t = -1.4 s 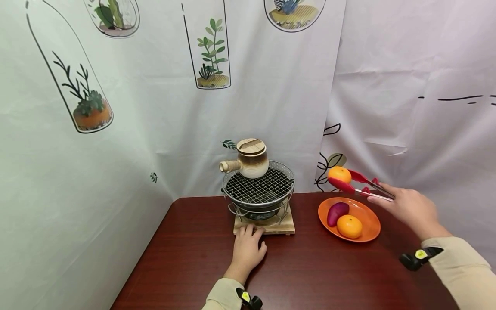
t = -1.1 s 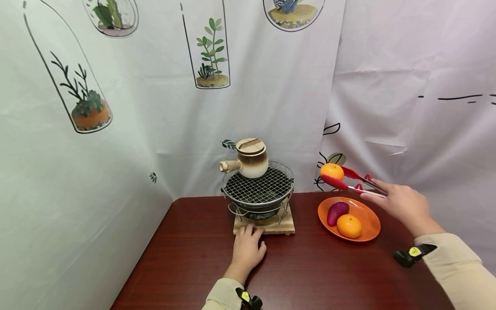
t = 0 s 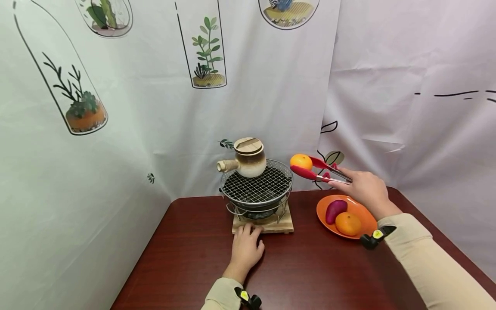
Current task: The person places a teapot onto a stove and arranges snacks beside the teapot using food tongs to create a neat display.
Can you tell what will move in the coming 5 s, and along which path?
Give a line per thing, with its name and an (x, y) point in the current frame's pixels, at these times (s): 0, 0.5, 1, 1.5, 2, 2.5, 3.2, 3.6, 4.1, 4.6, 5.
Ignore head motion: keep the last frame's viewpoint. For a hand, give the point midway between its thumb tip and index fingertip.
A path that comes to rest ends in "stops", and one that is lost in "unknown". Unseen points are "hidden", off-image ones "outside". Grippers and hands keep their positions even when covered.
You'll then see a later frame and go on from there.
red-tipped food tongs: (328, 173) (316, 171) (308, 173) (303, 173) (304, 173) (341, 176) (378, 197) (381, 213) (385, 228) (384, 235) (385, 235)
orange tangerine: (301, 164) (289, 163) (282, 166) (278, 168) stops
right hand: (332, 176) (319, 175) (311, 176) (306, 176) (307, 176) (346, 180) (387, 204) (391, 219) (395, 235) (394, 241) (395, 241)

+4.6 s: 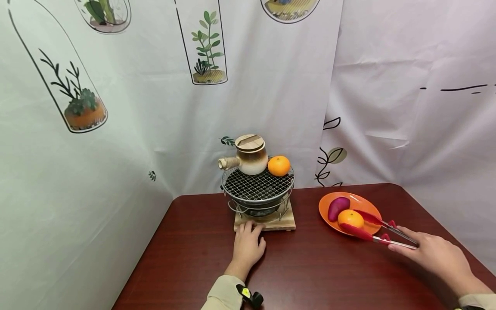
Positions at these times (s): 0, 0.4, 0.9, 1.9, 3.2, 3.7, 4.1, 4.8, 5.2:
red-tipped food tongs: (387, 232) (388, 233) (389, 226) (376, 201) (334, 186) (322, 184) (314, 185) (307, 185) (308, 185)
orange tangerine: (350, 221) (351, 221) (351, 214) (337, 192) (296, 179) (285, 179) (278, 180) (273, 181) (273, 181)
right hand: (398, 239) (399, 239) (399, 234) (386, 208) (341, 191) (328, 190) (318, 190) (311, 188) (312, 188)

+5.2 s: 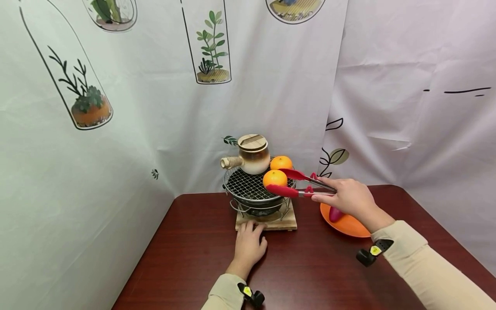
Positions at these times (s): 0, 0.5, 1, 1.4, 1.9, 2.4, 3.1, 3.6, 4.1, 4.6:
red-tipped food tongs: (310, 185) (330, 178) (360, 185) (368, 193) (372, 201) (376, 208) stops
right hand: (314, 189) (336, 183) (368, 191) (375, 199) (379, 207) (383, 213) stops

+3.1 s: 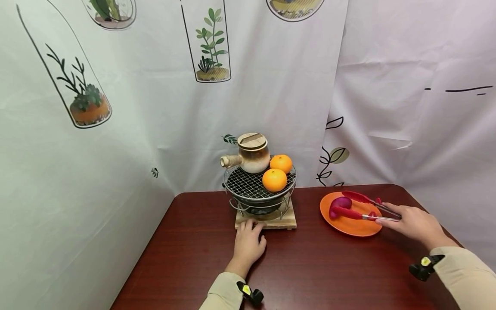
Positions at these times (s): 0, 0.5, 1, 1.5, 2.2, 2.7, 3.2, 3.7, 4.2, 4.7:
red-tipped food tongs: (374, 210) (373, 209) (370, 207) (374, 206) (365, 212) (363, 212) (364, 206) (365, 195) (357, 186) (350, 176)
purple sweet potato: (340, 206) (340, 204) (338, 203) (336, 204) (334, 202) (329, 195) (329, 188) (327, 177) (317, 168) (307, 159)
right hand: (382, 215) (381, 213) (378, 211) (382, 212) (373, 216) (371, 217) (372, 210) (372, 200) (365, 190) (358, 182)

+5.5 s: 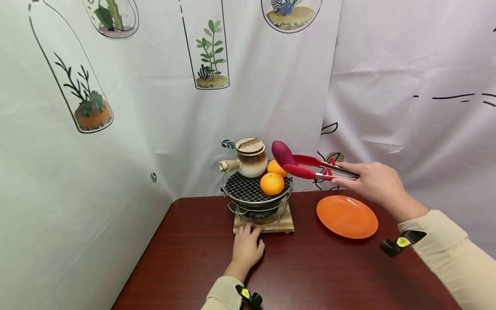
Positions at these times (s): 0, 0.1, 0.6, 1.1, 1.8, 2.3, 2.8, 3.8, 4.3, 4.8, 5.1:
red-tipped food tongs: (329, 169) (324, 168) (300, 168) (281, 173) (269, 180) (269, 180) (274, 174) (355, 160) (376, 172) (389, 189) (393, 196)
purple sweet potato: (284, 156) (278, 156) (256, 160) (241, 170) (238, 182) (239, 186) stops
right hand: (335, 173) (331, 173) (306, 172) (285, 176) (273, 185) (271, 183) (279, 175) (361, 163) (384, 177) (398, 201) (399, 210)

